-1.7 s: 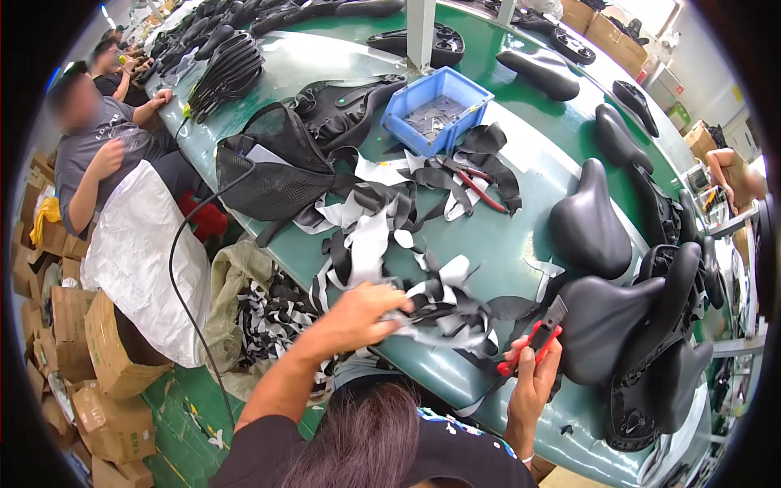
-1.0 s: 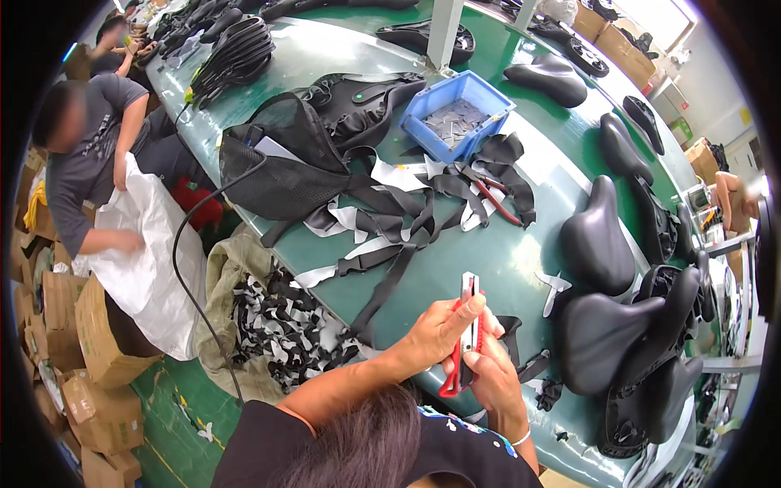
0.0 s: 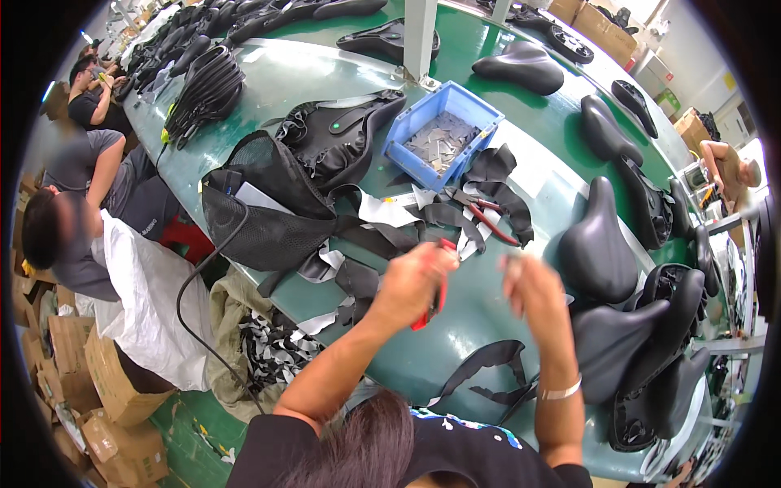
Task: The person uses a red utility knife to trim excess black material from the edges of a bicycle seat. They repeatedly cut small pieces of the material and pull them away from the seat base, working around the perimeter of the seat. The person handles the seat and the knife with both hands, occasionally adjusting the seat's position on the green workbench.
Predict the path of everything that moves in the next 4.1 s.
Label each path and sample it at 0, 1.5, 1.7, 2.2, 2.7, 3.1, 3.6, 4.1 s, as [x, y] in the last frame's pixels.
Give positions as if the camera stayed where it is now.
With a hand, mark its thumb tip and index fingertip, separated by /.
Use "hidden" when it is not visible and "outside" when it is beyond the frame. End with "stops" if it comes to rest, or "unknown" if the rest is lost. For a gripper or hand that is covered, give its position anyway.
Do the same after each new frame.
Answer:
red utility knife: [434, 287] [499, 322] stops
black bicycle seat: [608, 131] [604, 120] [587, 99] [573, 179] stops
black bicycle seat: [521, 68] [521, 68] [521, 68] [521, 68] [477, 43] [505, 53] [499, 63] [499, 63]
black bicycle seat: [647, 204] [647, 204] [647, 204] [647, 204] [647, 204] [647, 204] [622, 170] [707, 326]
left hand: [430, 248]/[444, 253] [414, 257]/[414, 232] [415, 257]/[414, 233] [424, 245]/[418, 228] [419, 254]/[415, 241] [421, 246]/[417, 233] [418, 241]/[412, 230] [405, 245]/[408, 224]
right hand: [512, 264]/[500, 265] [575, 118]/[587, 100] [590, 120]/[599, 99] [604, 98]/[598, 98] [485, 46]/[491, 55] [537, 83]/[527, 66] [619, 176]/[629, 161] [709, 348]/[729, 328]

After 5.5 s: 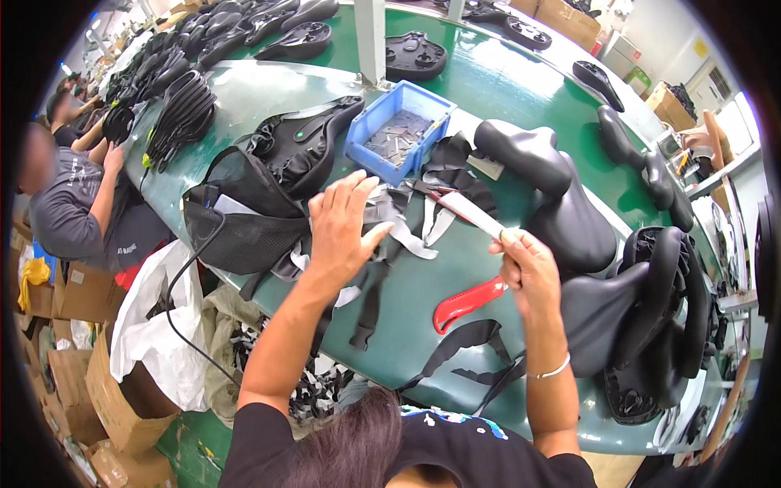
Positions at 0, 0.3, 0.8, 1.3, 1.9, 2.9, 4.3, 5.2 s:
red utility knife: [470, 303] [470, 303] [470, 303] [470, 303] [470, 305] [490, 320] [610, 73] [523, 327]
long steel knife blade: [471, 213] [421, 242] [483, 273] [499, 288] [519, 322] hidden hidden hidden
black bicycle seat: [616, 137] [616, 137] [616, 137] [616, 137] [616, 137] [616, 137] [559, 56] [431, 304]
left hand: [392, 227]/[385, 192] [458, 261]/[464, 253] [504, 305]/[507, 305] [516, 322]/[520, 319] [481, 290]/[477, 284] [483, 282]/[500, 297] [485, 210]/[483, 216] [422, 259]/[421, 246]
right hand: [502, 234]/[491, 238] [466, 280]/[456, 272] [490, 323]/[490, 323] [507, 343]/[502, 334] [531, 352]/[516, 361] [519, 333]/[514, 297] [595, 77]/[595, 66] [529, 351]/[533, 323]

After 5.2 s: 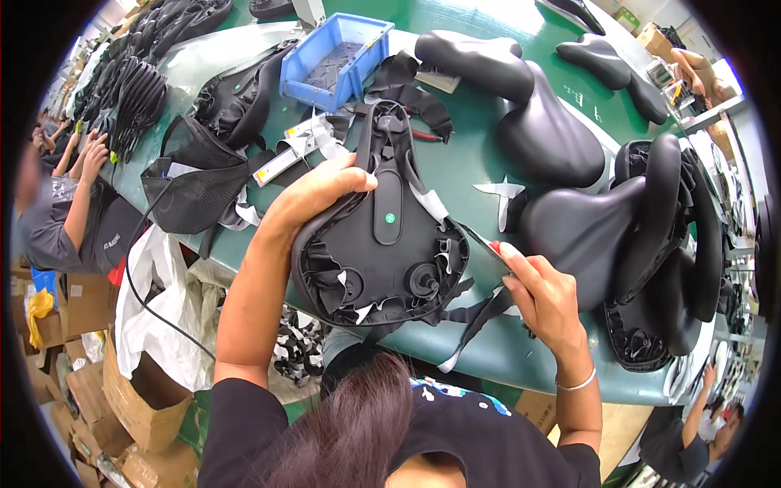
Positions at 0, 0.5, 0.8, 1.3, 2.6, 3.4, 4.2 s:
red utility knife: [493, 250] [556, 250] [521, 281] [453, 285] [512, 271] [480, 312] [506, 234]
black bicycle seat: [382, 232] [410, 257] [413, 237] [399, 232] [418, 259] [393, 266] [395, 283]
black trim strip: hidden hidden hidden [432, 278] hidden hidden [452, 239]
left hand: [363, 182]/[370, 172] [457, 220]/[467, 198] [435, 291]/[431, 262] [418, 268]/[419, 261] [402, 201]/[384, 187] [381, 216]/[378, 210] [455, 255]/[445, 243]
right hand: [508, 282]/[504, 245] [546, 251]/[551, 231] [508, 296]/[520, 271] [477, 305]/[454, 281] [506, 284]/[515, 264] [483, 342]/[487, 297] [487, 266]/[503, 211]

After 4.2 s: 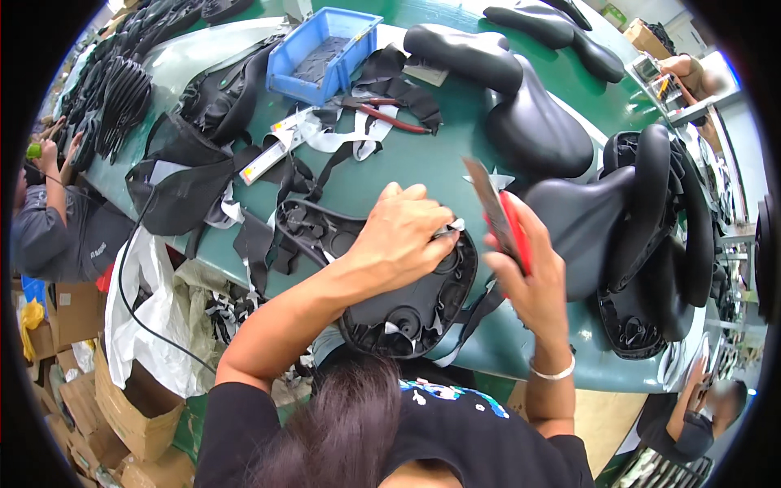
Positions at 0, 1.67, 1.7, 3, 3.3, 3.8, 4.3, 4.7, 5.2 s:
red utility knife: [504, 223] [535, 221] [525, 218] [495, 255] [507, 307] [539, 138] [580, 52] [563, 31] [638, 122]
black bicycle seat: [390, 274] [388, 240] [390, 237] [423, 294] [423, 294] [415, 232] outside stops
black bicycle seat: hidden hidden hidden hidden hidden [557, 19] [557, 19] [535, 15] [551, 133]
black trim strip: [449, 228] hidden hidden [436, 228] [410, 193] hidden hidden hidden hidden
left hand: [452, 244]/[442, 233] [377, 180]/[357, 167] [404, 197]/[391, 178] [420, 224]/[409, 212] [238, 57]/[276, 85] [383, 162]/[384, 156] outside [460, 14]/outside [352, 23]/[405, 29]
right hand: [485, 256]/[502, 200] [506, 240]/[514, 204] [496, 239]/[505, 202] [524, 283]/[505, 239] [513, 336]/[518, 295] [514, 174]/[545, 127] [567, 39]/[578, 38] [555, 22]/[563, 21] [620, 96]/[618, 90]

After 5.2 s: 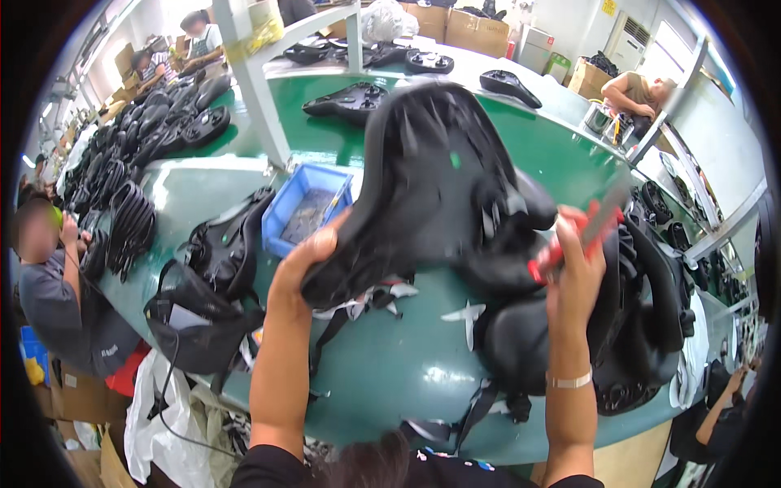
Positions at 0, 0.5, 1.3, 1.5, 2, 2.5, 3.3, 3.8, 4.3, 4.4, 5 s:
red utility knife: [582, 234] [477, 387] [463, 432] [479, 380] [488, 360] [474, 410] [464, 331] [507, 387] [507, 411] [505, 423] [533, 377]
black bicycle seat: [421, 189] [388, 388] [379, 398] [376, 402] [399, 399] [402, 411] [431, 388] [439, 408] [439, 408] [439, 408] [411, 377]
black bicycle seat: [506, 268] [505, 195] stops
black trim strip: hidden hidden hidden hidden [426, 365] [378, 378] [379, 347] [324, 354] [444, 324] [395, 342] [370, 321]
left hand: [324, 230]/[369, 207] [344, 340]/[346, 320] [361, 328]/[350, 322] [345, 340]/[333, 334] [429, 373]/[413, 374] [364, 351]/[379, 354] [360, 324]/[408, 337] [285, 331]/[302, 340] [391, 244]/[402, 284] [289, 274]/[323, 299] [390, 316]/[385, 320]
right hand: [562, 218]/[561, 208] [467, 391]/[471, 375] [470, 446]/[470, 414] [461, 405]/[485, 366] [480, 381]/[482, 343] [488, 433]/[481, 401] [494, 343]/[465, 327] [526, 398]/[506, 370] [515, 433]/[514, 398] [505, 444]/[512, 410] [519, 374]/[535, 342]

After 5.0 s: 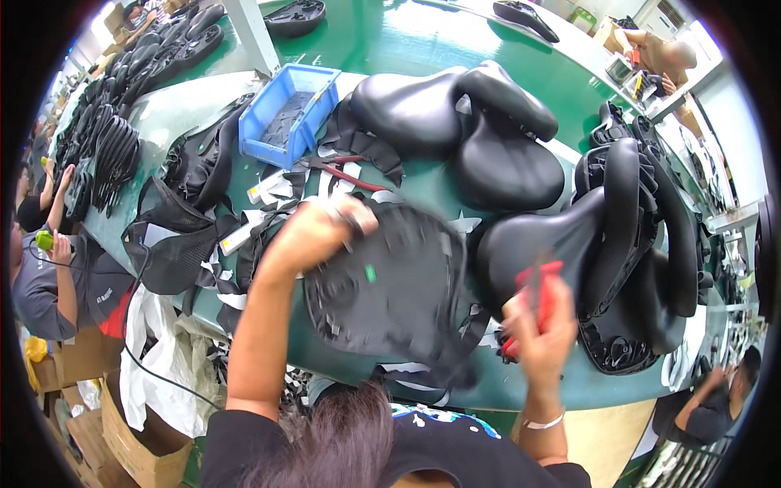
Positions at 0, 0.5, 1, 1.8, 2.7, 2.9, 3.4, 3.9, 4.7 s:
red utility knife: [532, 305] [562, 107] [429, 374] [462, 359] [482, 303] [479, 330] [466, 328] [477, 286] [487, 355]
black bicycle seat: [388, 287] [391, 30] [391, 30] hidden hidden hidden hidden hidden hidden
black bicycle seat: [510, 99] [510, 87] [385, 283] [364, 317] [389, 326] [379, 339] stops
black trim strip: [348, 222] [376, 308] hidden hidden hidden hidden hidden hidden hidden
black trim strip: hidden hidden hidden [437, 303] [434, 268] [380, 240] [403, 208] [270, 291] [344, 224]
left hand: [370, 216]/[366, 222] [374, 338]/[404, 304] [361, 229]/[370, 221] [332, 274]/[332, 258] [437, 280]/[429, 275] [385, 237]/[399, 244] [386, 181]/[377, 199] [158, 248]/[198, 304] [224, 119]/[249, 117]
right hand: [516, 298]/[537, 263] [548, 91]/[553, 87] [442, 374]/[434, 350] [463, 378]/[475, 338] [496, 330]/[488, 289] [485, 361]/[485, 322] [479, 350]/[477, 307] [515, 313]/[487, 282] [488, 383]/[490, 344]

